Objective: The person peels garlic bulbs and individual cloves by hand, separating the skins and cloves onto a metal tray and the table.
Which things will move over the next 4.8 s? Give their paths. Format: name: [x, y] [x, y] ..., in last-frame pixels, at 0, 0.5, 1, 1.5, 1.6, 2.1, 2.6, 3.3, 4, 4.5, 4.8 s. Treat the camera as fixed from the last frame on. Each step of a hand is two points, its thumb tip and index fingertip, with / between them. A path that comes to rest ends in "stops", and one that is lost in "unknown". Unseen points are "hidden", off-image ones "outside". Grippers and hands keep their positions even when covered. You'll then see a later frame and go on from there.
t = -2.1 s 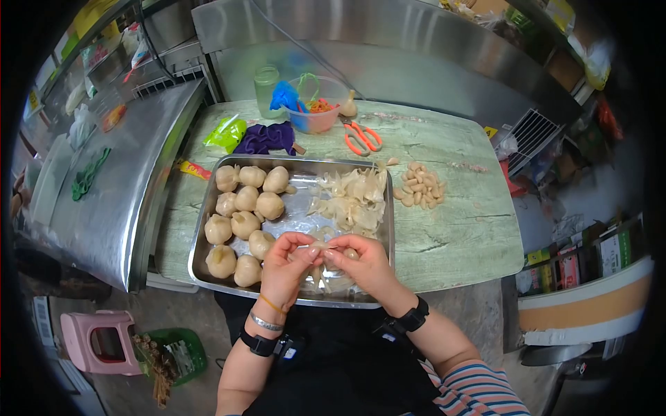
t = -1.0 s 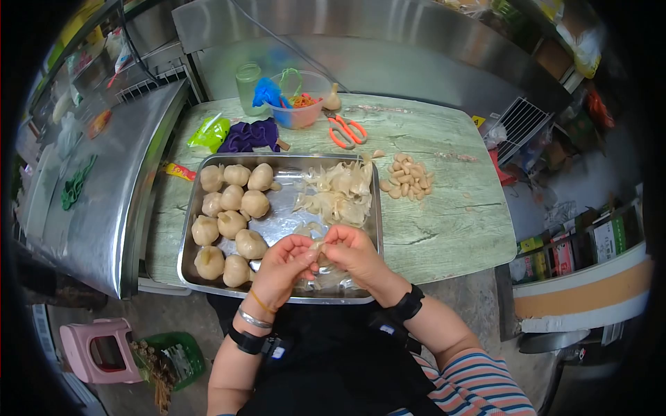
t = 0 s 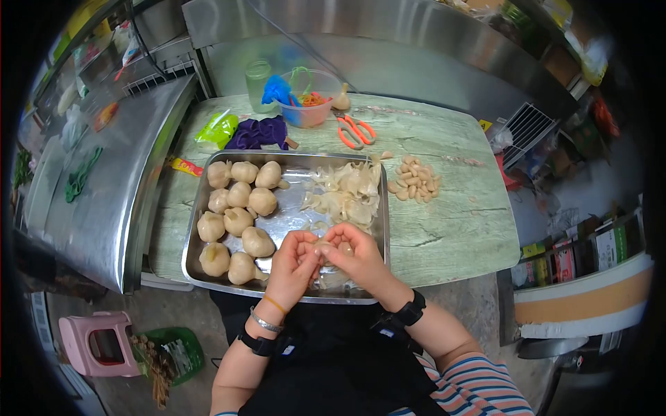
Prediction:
small garlic clove: [319, 245] [326, 249] [326, 247] [331, 239] [327, 240] [317, 243] [329, 250] [307, 238] stops
left hand: [319, 245]/[320, 242] [325, 254]/[320, 241] [318, 249]/[321, 242] [311, 242]/[307, 245] [327, 249]/[319, 242] [321, 249]/[313, 239] [329, 259]/[322, 249] [300, 237]/[305, 228] [299, 236]/[307, 231] [306, 236]/[307, 233] [305, 236]/[303, 233]
right hand: [326, 242]/[325, 244] [333, 237]/[333, 247] [331, 237]/[332, 239] [362, 207]/[326, 205] [356, 216]/[320, 208] [329, 246]/[325, 239] [336, 254]/[338, 254] [338, 236]/[340, 234] [337, 231]/[330, 231] [318, 246]/[315, 243] [320, 247]/[314, 244]

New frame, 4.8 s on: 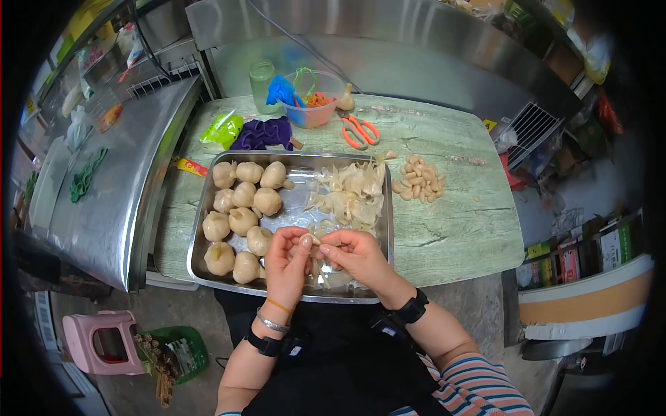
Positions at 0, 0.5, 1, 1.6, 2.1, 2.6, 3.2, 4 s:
small garlic clove: [313, 239] [289, 248] hidden hidden hidden hidden hidden hidden
plump garlic clove: hidden hidden hidden hidden [334, 247] [314, 239] [324, 246] [317, 241]
left hand: [309, 236]/[307, 232] [275, 226]/[294, 231] [289, 233]/[297, 237] [286, 235]/[293, 227] [287, 238]/[293, 234] [319, 243]/[312, 232] [321, 255]/[324, 242] [309, 240]/[318, 241]
right hand: [324, 246]/[318, 243] [343, 229]/[341, 222] [337, 255]/[335, 247] [348, 234]/[349, 219] [337, 257]/[324, 232] [330, 255]/[324, 233] [337, 241]/[329, 235] [331, 241]/[325, 230]

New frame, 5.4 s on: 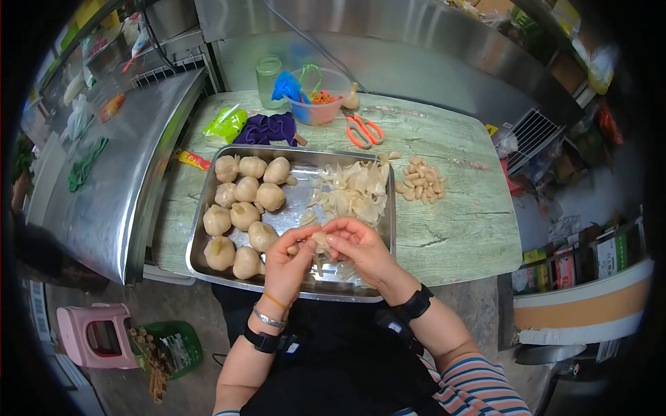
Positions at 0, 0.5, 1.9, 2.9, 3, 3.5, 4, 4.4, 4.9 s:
handful of peeled garlic cloves: [292, 250] [297, 252] hidden [311, 252] [313, 250] [325, 252] [442, 163] [421, 177] [421, 177]
left hand: [315, 241]/[318, 229] [319, 242]/[319, 239] [302, 235]/[300, 234] [286, 223]/[321, 214] [287, 222]/[321, 212] [291, 229]/[321, 202] [308, 243]/[310, 233] [292, 240]/[300, 237] [273, 244]/[282, 241]
right hand: [331, 236]/[326, 228] [326, 246]/[325, 239] [332, 237]/[334, 231] [308, 262]/[310, 240] [306, 259]/[308, 245] [335, 223]/[308, 236] [444, 152]/[435, 148] [447, 136]/[433, 138] [332, 255]/[319, 243]

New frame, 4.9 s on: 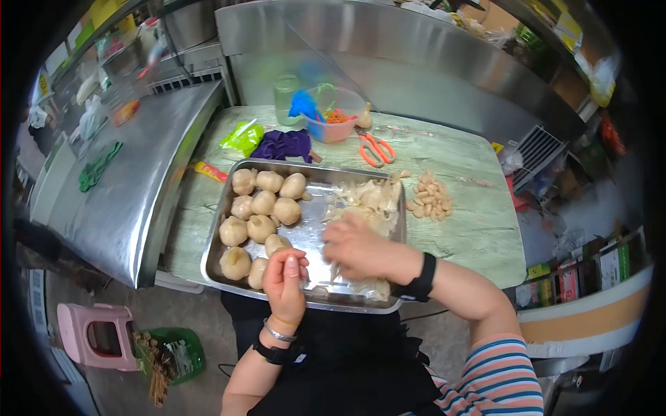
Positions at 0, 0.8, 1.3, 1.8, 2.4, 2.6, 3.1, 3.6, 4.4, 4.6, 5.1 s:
whole garlic bulb: [277, 245] [277, 245] [277, 245] [330, 243] [349, 266] [349, 270] [342, 272] [359, 267] [354, 250] [353, 259] [344, 279]
left hand: [292, 255]/[301, 253] [302, 259]/[308, 255] [279, 271]/[285, 266] [312, 261]/[297, 239] [334, 261]/[336, 255] [338, 263]/[337, 258] [327, 256]/[326, 255] [337, 266]/[332, 264] [289, 238]/[293, 240] [297, 250]/[295, 239] [342, 268]/[330, 265]
right hand: [345, 268]/[334, 257] [363, 283]/[364, 278] [310, 256]/[293, 239] [342, 246]/[333, 222] [344, 248]/[343, 242] [338, 257]/[338, 249] [344, 260]/[343, 247] [354, 248]/[360, 238] [373, 251]/[374, 242] [367, 249]/[370, 242] [354, 256]/[352, 247]

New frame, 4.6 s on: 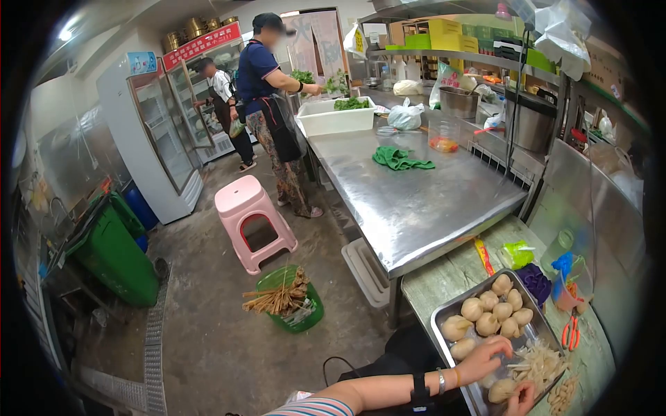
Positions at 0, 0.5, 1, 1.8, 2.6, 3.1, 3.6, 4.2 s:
whole garlic bulb: [502, 391] [489, 397] [489, 397] [489, 397] [490, 395] [492, 392] [502, 386] [490, 395]
left hand: [502, 356]/[508, 349] [504, 388]/[499, 381] [498, 385]/[497, 381] [497, 386]/[495, 384] [498, 384]/[494, 381] [501, 370]/[500, 369] [507, 359]/[510, 351] [498, 383]/[498, 378]
right hand: [516, 392]/[521, 389] [505, 389]/[511, 383] [505, 385]/[511, 385] [504, 385]/[510, 385] [505, 385]/[508, 387] [506, 387]/[508, 391] [519, 386]/[520, 385] [508, 388]/[511, 384]

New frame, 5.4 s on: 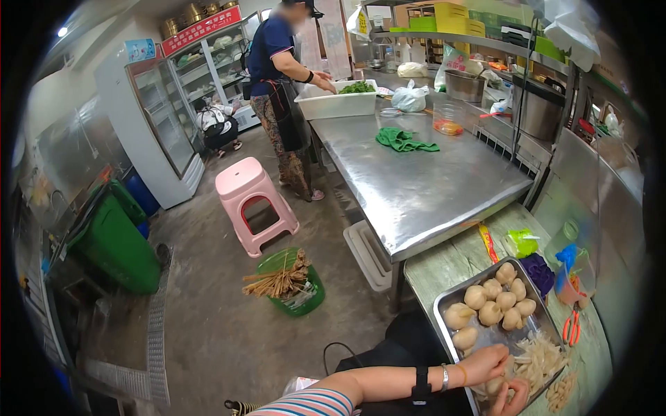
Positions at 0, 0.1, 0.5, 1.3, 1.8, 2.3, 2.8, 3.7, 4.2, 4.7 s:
whole garlic bulb: [496, 384] [498, 381] [510, 375] [494, 387] [492, 390] [508, 378] [498, 387] [494, 389] [497, 386] [504, 376]
left hand: [503, 362]/[500, 359] [503, 354]/[499, 353] [508, 349]/[514, 337] [499, 378]/[499, 375] [498, 378]/[498, 374] [505, 339]/[503, 344] [504, 380]/[514, 372] [500, 376]/[499, 373] [500, 375]/[498, 372] [505, 356]/[504, 355]
right hand: [507, 383]/[508, 385] [506, 384]/[509, 386] [522, 382]/[522, 381] [506, 381]/[510, 380] [503, 380]/[508, 381] [512, 388]/[517, 390] [512, 383]/[518, 381] [504, 382]/[510, 380] [503, 380]/[510, 380] [508, 382]/[511, 384]

